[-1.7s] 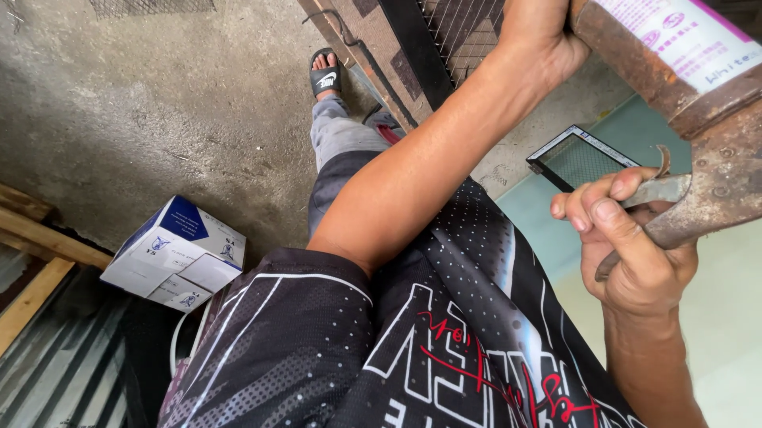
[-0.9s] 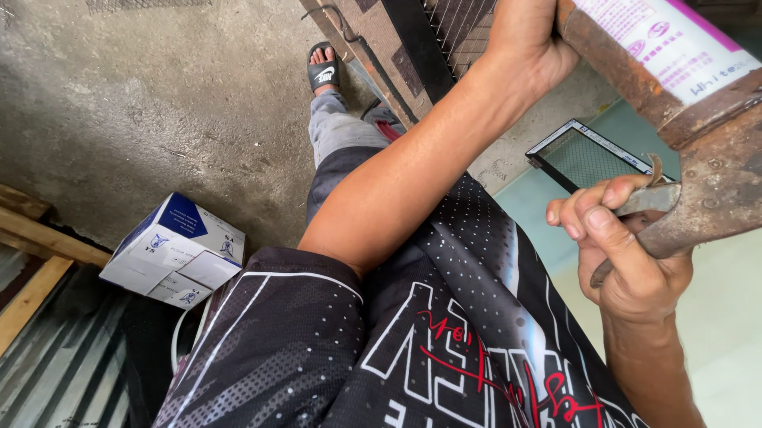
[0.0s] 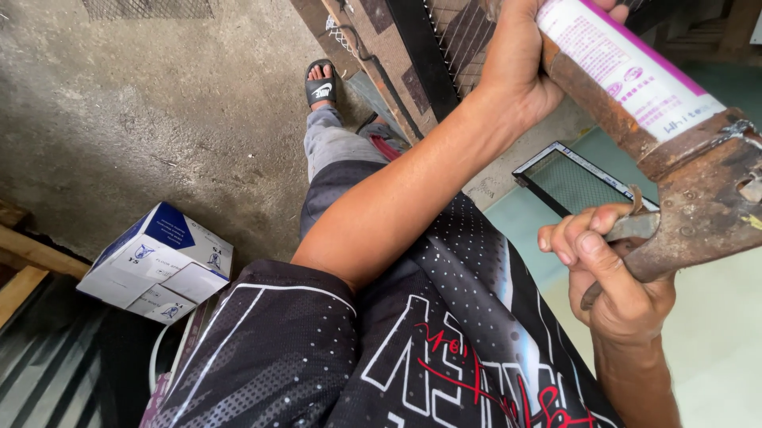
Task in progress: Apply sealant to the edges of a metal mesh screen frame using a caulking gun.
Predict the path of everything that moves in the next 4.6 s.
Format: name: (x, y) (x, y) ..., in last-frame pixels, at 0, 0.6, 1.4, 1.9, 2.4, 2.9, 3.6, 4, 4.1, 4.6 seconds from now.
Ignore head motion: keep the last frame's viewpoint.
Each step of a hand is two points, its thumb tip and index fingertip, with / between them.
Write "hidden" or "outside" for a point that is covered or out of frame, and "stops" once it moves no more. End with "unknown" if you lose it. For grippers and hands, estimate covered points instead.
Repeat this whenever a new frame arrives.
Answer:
rusty caulking gun with white and purple sealant tube: (661, 119) (642, 136) (628, 135) (627, 136) (660, 100) outside outside outside stops
left hand: outside outside outside/(556, 3) (530, 4)/(549, 3) outside outside outside outside outside outside
right hand: (590, 238)/(599, 232) (581, 253)/(586, 241) (575, 259)/(578, 249) (579, 262)/(580, 251) (631, 246)/(631, 218) outside outside outside outside outside

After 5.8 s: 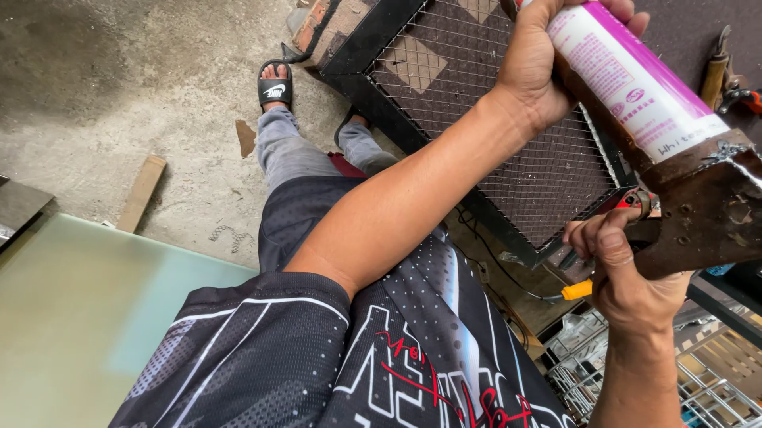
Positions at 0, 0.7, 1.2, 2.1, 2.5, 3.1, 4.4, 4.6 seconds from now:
rusty caulking gun with white and purple sealant tube: (661, 128) (653, 138) (642, 148) (620, 166) (607, 178) (590, 187) (555, 211) (551, 214)
left hand: outside/(617, 14) (577, 5)/(599, 19) (569, 14)/(590, 26) (553, 29)/(575, 46) (540, 42)/(565, 57) (531, 54)/(553, 70) (503, 87)/(528, 104) (499, 89)/(525, 109)
right hand: (609, 228)/(610, 236) (611, 235)/(602, 247) (599, 248)/(590, 262) (579, 268)/(571, 279) (569, 282)/(561, 299) (555, 292)/(547, 310) (522, 321)/(515, 341) (517, 322)/(511, 340)

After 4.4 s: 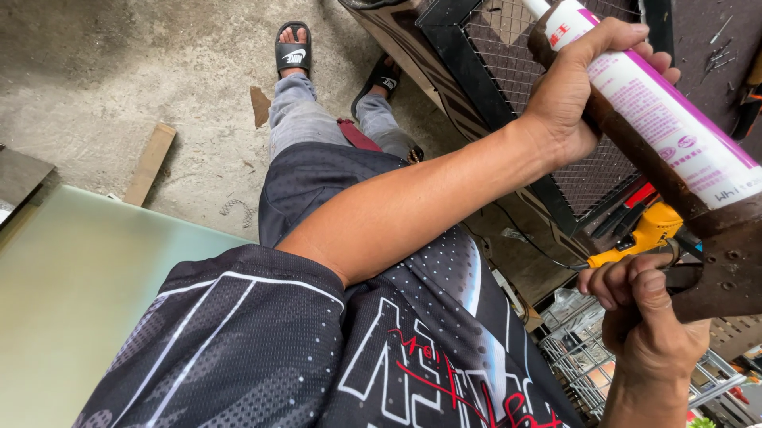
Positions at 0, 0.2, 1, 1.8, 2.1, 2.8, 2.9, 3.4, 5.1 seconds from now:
rusty caulking gun with white and purple sealant tube: (691, 166) (684, 169) (667, 183) (652, 195) (648, 199) (650, 198) (665, 187) (728, 93) (718, 38)
left hand: (632, 40)/(649, 59) (626, 42)/(643, 65) (609, 57)/(623, 78) (592, 65)/(607, 85) (582, 75)/(600, 89) (576, 79)/(597, 94) (583, 72)/(607, 90) (595, 42)/(627, 47) (587, 28)/(609, 27)
right hand: (656, 274)/(632, 296) (649, 275)/(627, 295) (632, 284)/(613, 300) (619, 295)/(601, 308) (616, 297)/(596, 310) (636, 303)/(623, 312) (651, 303)/(639, 306) (745, 218)/(758, 200) unknown

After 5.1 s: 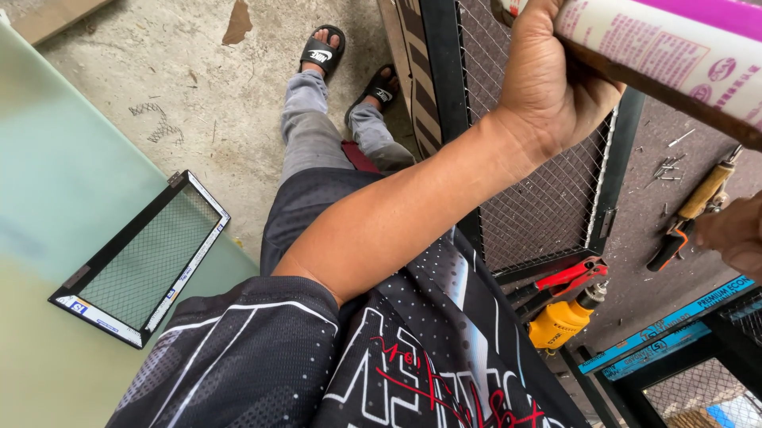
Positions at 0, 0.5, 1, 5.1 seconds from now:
rusty caulking gun with white and purple sealant tube: (697, 65) (695, 79) (693, 86) hidden
left hand: outside/(597, 6) (570, 12)/(593, 20) (571, 10)/(599, 28) unknown

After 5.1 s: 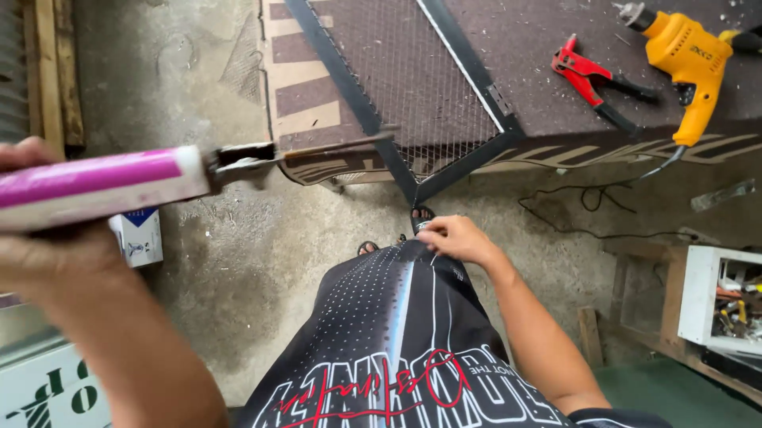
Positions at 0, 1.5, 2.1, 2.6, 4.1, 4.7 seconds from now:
right hand: (421, 231)/(423, 230) (437, 2)/(427, 7) outside outside (537, 10)/(548, 2) (523, 8)/outside

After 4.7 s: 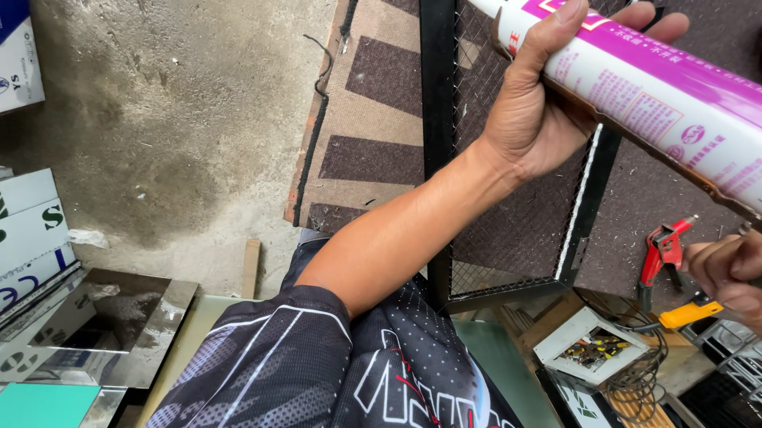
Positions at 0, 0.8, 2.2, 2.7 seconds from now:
rusty caulking gun with white and purple sealant tube: (685, 125) (680, 141) (677, 150) (661, 170)
left hand: (565, 31)/(626, 40) (559, 55)/(620, 62) (556, 82)/(616, 85) (556, 92)/(622, 92)
right hand: (711, 286)/(732, 274) (720, 298)/(734, 291) (733, 325)/outside unknown

